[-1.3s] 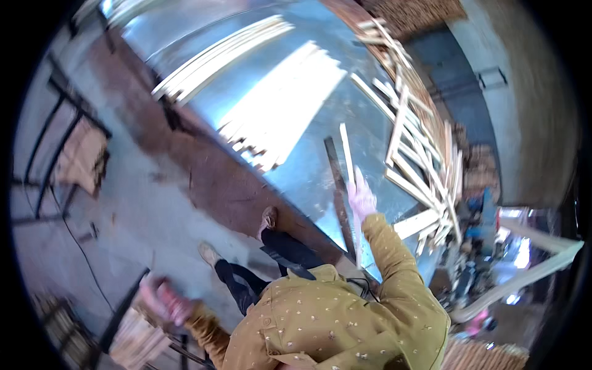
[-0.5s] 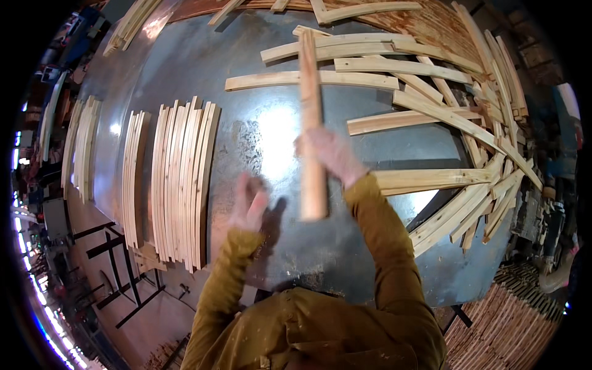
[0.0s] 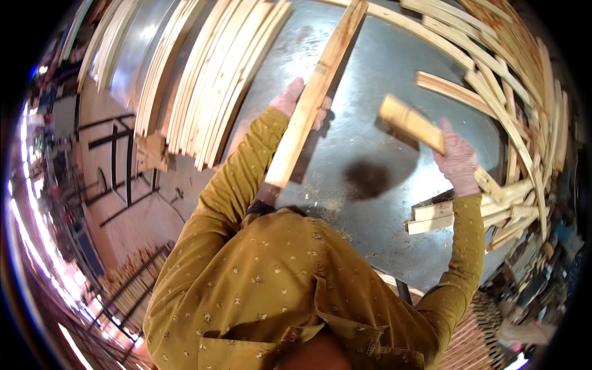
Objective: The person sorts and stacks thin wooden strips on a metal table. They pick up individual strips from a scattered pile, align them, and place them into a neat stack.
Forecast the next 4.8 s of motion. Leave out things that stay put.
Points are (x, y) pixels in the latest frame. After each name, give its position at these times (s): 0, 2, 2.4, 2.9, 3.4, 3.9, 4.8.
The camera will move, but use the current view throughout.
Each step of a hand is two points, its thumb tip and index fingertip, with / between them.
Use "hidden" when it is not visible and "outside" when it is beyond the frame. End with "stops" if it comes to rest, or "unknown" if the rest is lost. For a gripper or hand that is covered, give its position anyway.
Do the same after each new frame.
thin wooden strip: (317, 88) (233, 46) (249, 79) (252, 61) hidden hidden hidden
thin wooden strip: (437, 141) (241, 40) outside (267, 61) (267, 61) (267, 61) hidden
thin wooden strip: (416, 28) (416, 28) (416, 28) (395, 19) outside (317, 36) (307, 54)
thin wooden strip: hidden (428, 2) (428, 2) (428, 2) (428, 2) (428, 2) (324, 56)
pair of wooden strips: hidden hidden hidden outside outside (468, 1) outside
left hand: (300, 79)/(324, 92) (213, 95)/(225, 86) (201, 82)/(229, 84) (282, 120)/(294, 113) (350, 41)/(364, 46) (323, 74)/(329, 78) (311, 119)/(319, 100)
right hand: (438, 150)/(447, 117) (224, 132)/(222, 130) (259, 43)/(260, 47) (365, 10)/outside outside outside (395, 10)/outside

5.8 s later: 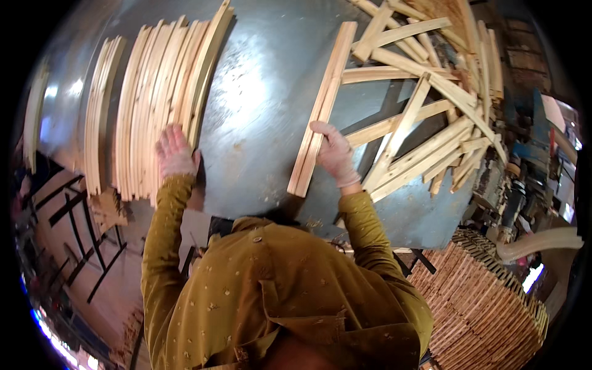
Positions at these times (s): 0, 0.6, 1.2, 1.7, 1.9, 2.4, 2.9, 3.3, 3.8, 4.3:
pair of wooden strips: (323, 108) (247, 103) (227, 102) hidden hidden hidden hidden hidden hidden hidden
wide stack of wooden strips: (162, 106) (162, 106) (174, 108) (171, 110) (152, 69) (164, 55) (160, 70) (108, 100) (67, 114) (66, 120)
left hand: (194, 152)/(173, 125) (203, 151)/(179, 128) (148, 84)/(138, 72) (145, 87)/(145, 71) (115, 58)/(126, 36) (118, 52)/(138, 46) (131, 87)/(120, 77) (87, 123)/(79, 122) (59, 124)/(55, 122) (59, 180)/(63, 172)
right hand: (321, 132)/(317, 124) (233, 145)/(255, 114) (209, 120)/(226, 105) (203, 78)/(224, 63) (193, 39)/(214, 20) (212, 78)/(211, 47) (186, 89)/(199, 69) (120, 140)/(131, 111) (68, 151)/(70, 129) (69, 56)/(73, 49)

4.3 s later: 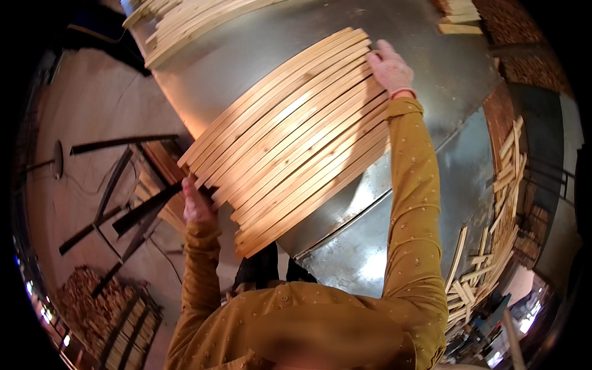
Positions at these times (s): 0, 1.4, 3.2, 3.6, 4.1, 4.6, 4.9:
wide stack of wooden strips: (287, 134) (264, 58) hidden hidden hidden (355, 240) (355, 240)
thin wooden strip: hidden hidden (433, 339) (391, 339) (395, 332) hidden hidden
thin wooden strip: hidden hidden (423, 325) (404, 292) (406, 297) (419, 324) (433, 319)
left hand: (185, 191)/(191, 173) (183, 123)/(173, 110) (403, 302)/(416, 291) (418, 276)/(416, 271) (410, 281)/(409, 277) (405, 292)/(399, 285) (395, 301)/(392, 290)
right hand: (372, 53)/(378, 49) (281, 107)/(304, 89) (410, 342)/(412, 348) (385, 335)/(380, 336) (387, 331)/(384, 331) (446, 314)/(457, 313) (400, 269)/(409, 253)

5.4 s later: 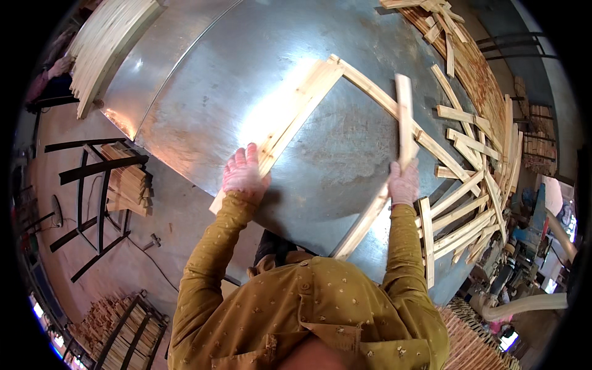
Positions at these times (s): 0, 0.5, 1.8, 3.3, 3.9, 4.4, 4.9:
thin wooden strip: (375, 208) (375, 208) hidden (387, 217) (342, 161) (334, 160) hidden
pale wooden strip: (278, 137) (303, 136) (376, 209) (325, 151) (301, 132) (211, 93) (205, 98)
thin wooden strip: (405, 125) (387, 152) (390, 301) hidden hidden hidden hidden
left hand: (265, 172)/(249, 146) (312, 155)/(296, 132) (377, 207)/(374, 197) (321, 125)/(319, 122) (306, 126)/(298, 124) (244, 128)/(226, 108) (325, 170)/(323, 156)
right hand: (391, 161)/(416, 155) (351, 208)/(351, 197) (384, 303)/(382, 305) (401, 186)/(425, 183) (311, 163)/(321, 138) (317, 152)/(319, 140) (320, 116)/(325, 114)

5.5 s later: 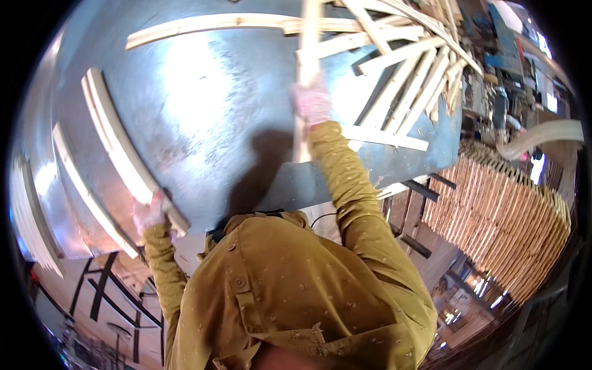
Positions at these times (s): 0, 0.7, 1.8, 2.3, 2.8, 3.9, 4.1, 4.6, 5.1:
small bunch of wooden strips: (125, 157) (121, 166) (121, 166) (121, 166) (121, 166) (117, 172) (125, 164) (120, 160) (109, 184)
thin wooden strip: (308, 74) (313, 101) (236, 73) (195, 81) (151, 98) (126, 156) (126, 148) hidden hidden
pair of wooden strips: hidden hidden (356, 32) (265, 76) (197, 101) (184, 83) (184, 83) (186, 73) (183, 114)
thin wooden strip: hidden hidden hidden hidden (178, 72) (164, 123) (166, 105) (128, 150) (119, 169)
left hand: (158, 195)/(144, 189) (165, 86)/(145, 63) (251, 107)/(228, 93) (226, 128)/(221, 117) (204, 168)/(181, 151) (189, 202)/(156, 205) (171, 197)/(136, 205) (171, 209)/(133, 211) (181, 189)/(149, 186)
right hand: (284, 84)/(301, 74) (352, 137)/(362, 108) (351, 52)/(353, 49) (243, 51)/(246, 62) (169, 100)/(188, 78) (169, 162)/(171, 120) (178, 148)/(179, 106) (212, 85)/(231, 50) (219, 125)/(230, 85)

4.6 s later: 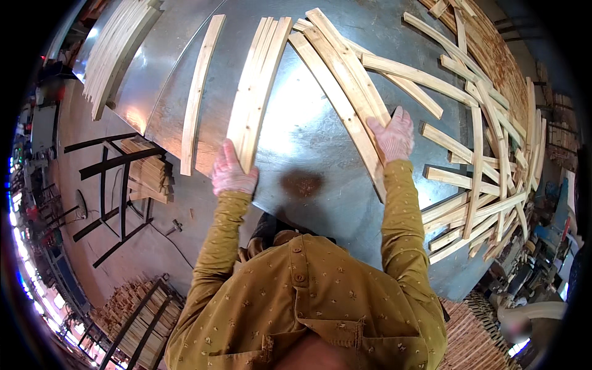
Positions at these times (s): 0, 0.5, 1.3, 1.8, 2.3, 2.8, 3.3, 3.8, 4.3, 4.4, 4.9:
pale wooden strip: (198, 92) (198, 92) (198, 92) (198, 92) (198, 92) (194, 90) (177, 84) hidden hidden hidden hidden
small bunch of wooden strips: (254, 97) (233, 104) (233, 104) (233, 104) (233, 104) (233, 104) (233, 104) (233, 104) (233, 104) (233, 104) (235, 111)
pair of wooden strips: (356, 92) (335, 118) (327, 89) (329, 96) (179, 71) (186, 83) (171, 77) hidden hidden hidden hidden
thin wooden strip: (265, 97) (251, 103) hidden hidden hidden hidden hidden hidden hidden hidden hidden
bunch of long wooden strips: hidden (371, 96) (371, 96) (370, 85) (398, 102) (474, 78) (433, 121) (347, 134) (335, 139) (331, 139) (265, 122)
left hand: (253, 170)/(224, 141) (281, 165)/(262, 138) (287, 142)/(286, 124) (309, 166)/(289, 147) (175, 129)/(160, 119) (207, 134)/(173, 119) (183, 116)/(154, 101) (342, 143)/(347, 148) (322, 123)/(329, 124) (313, 126)/(313, 124) (220, 139)/(202, 139)
right hand: (366, 118)/(394, 107) (350, 150)/(379, 131) (418, 168)/(417, 156) (358, 84)/(376, 52) (387, 97)/(403, 69) (458, 51)/(466, 39) (452, 58)/(433, 45) (353, 148)/(349, 135) (341, 140)/(348, 118) (336, 137)/(344, 114) (256, 121)/(286, 102)

